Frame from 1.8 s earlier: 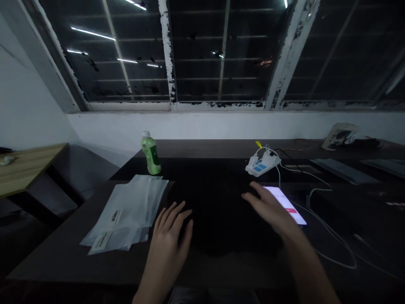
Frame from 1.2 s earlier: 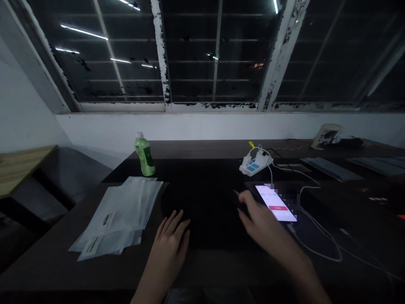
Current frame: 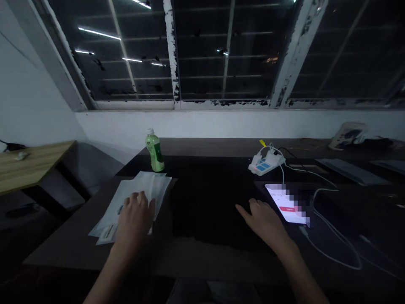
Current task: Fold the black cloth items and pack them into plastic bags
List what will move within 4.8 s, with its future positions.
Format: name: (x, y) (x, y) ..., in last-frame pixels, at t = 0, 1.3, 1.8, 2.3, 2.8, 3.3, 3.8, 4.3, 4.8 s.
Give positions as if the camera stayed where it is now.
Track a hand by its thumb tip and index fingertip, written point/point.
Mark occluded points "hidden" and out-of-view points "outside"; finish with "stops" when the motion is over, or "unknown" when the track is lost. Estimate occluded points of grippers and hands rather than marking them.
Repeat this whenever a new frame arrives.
black cloth: (215, 213) hidden (223, 214) (221, 220) (221, 220) (222, 218) (220, 217) (223, 216) (222, 214)
translucent plastic bag: (135, 197) (161, 166) (222, 184) (226, 194) (222, 194) (221, 191) (219, 191) (219, 191) (219, 195)
left hand: (154, 200)/(147, 197) (150, 192)/(152, 180) (205, 194)/(217, 191) (206, 215)/(228, 198) (217, 210)/(225, 200) (204, 216)/(219, 204) (205, 215)/(220, 210) (221, 238)/(222, 207) (209, 209)/(220, 210)

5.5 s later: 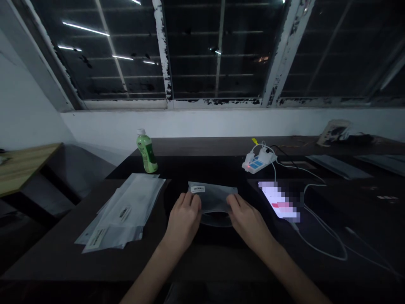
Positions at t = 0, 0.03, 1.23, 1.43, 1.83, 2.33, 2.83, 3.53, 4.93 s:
black cloth: (214, 207) (214, 207) (208, 205) (207, 205) (213, 204) (220, 204) (220, 216) (215, 197) (207, 155)
translucent plastic bag: (213, 202) (213, 201) (207, 201) (207, 201) (212, 201) (220, 202) (220, 216) (215, 197) (207, 154)
left hand: (195, 209)/(200, 209) (195, 210)/(198, 207) (235, 220)/(237, 219) (236, 223)/(238, 222) (230, 219)/(231, 218) (202, 211)/(205, 214) (182, 224)/(186, 223) (177, 224)/(176, 213) (183, 167)/(187, 167)
right hand: (236, 211)/(227, 205) (235, 214)/(227, 205) (244, 221)/(234, 215) (247, 224)/(233, 221) (253, 224)/(238, 218) (262, 217)/(254, 217) (257, 202)/(251, 203) (227, 185)/(228, 186) (241, 168)/(237, 169)

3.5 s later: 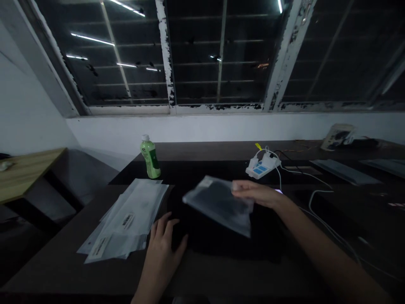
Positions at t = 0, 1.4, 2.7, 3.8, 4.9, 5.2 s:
black cloth: (220, 204) (211, 161) stops
translucent plastic bag: (220, 204) (211, 160) stops
black cloth: hidden (219, 203) (220, 219) (214, 219) stops
left hand: (182, 233)/(181, 221) (187, 173)/(191, 172) (224, 248)/(212, 211) (183, 232)/(190, 218) (192, 228)/(196, 212) (175, 226)/(176, 215)
right hand: (233, 192)/(234, 193) (245, 175)/(241, 175) (256, 214)/(254, 213) (239, 209)/(230, 201) (227, 218)/(230, 205) (238, 213)/(243, 209)

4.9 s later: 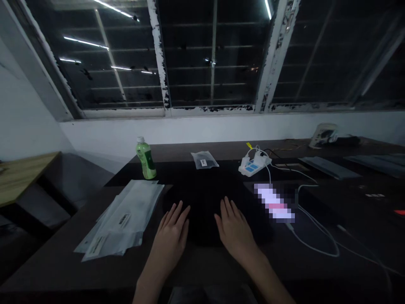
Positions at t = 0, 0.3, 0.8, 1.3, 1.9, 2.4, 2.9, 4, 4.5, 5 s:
black cloth: (208, 215) (206, 215) (205, 215) (209, 217) (214, 220) (214, 220) (219, 219) (221, 218) (218, 215) (221, 209)
translucent plastic bag: (132, 212) (132, 212) (129, 206) (168, 174) (227, 196) (217, 195) (218, 195) (214, 193) (214, 193) (221, 202)
left hand: (186, 223)/(190, 208) (170, 221)/(171, 211) (150, 209)/(148, 218) (158, 193)/(162, 185) (196, 214)/(220, 192) (211, 211)/(219, 199) (209, 213)/(218, 202) (218, 247)/(218, 208) (208, 214)/(218, 204) (214, 223)/(215, 201)
right hand: (219, 213)/(222, 201) (229, 207)/(234, 204) (227, 207)/(230, 209) unknown

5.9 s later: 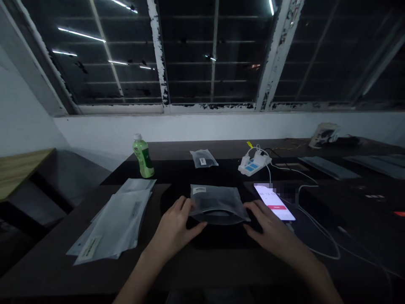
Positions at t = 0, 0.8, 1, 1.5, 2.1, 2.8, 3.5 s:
black cloth: (218, 209) (215, 206) (215, 207) (225, 204) (209, 202) (187, 166) (187, 166)
translucent plastic bag: (218, 204) (216, 202) (217, 203) (227, 203) (210, 201) (186, 166) (186, 166)
left hand: (203, 220)/(199, 211) (240, 223)/(242, 222) (243, 224)/(243, 220) (197, 213)/(199, 215) (183, 224)/(181, 209) (179, 198)/(179, 198) (173, 184)/(176, 184)
right hand: (247, 220)/(241, 209) (253, 222)/(236, 218) (253, 223)/(238, 219) (262, 215)/(253, 218) (223, 195)/(225, 198) (229, 180)/(224, 181) (248, 187)/(245, 189)

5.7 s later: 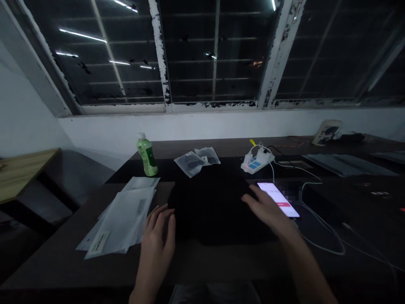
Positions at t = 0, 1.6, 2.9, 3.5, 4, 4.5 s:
translucent plastic bag: (123, 220) (179, 165) (214, 191) stops
left hand: (173, 219)/(176, 212) (170, 188)/(174, 180) (206, 204)/(215, 195) (203, 204)/(209, 207) (202, 209)/(209, 209) (197, 216)/(213, 200)

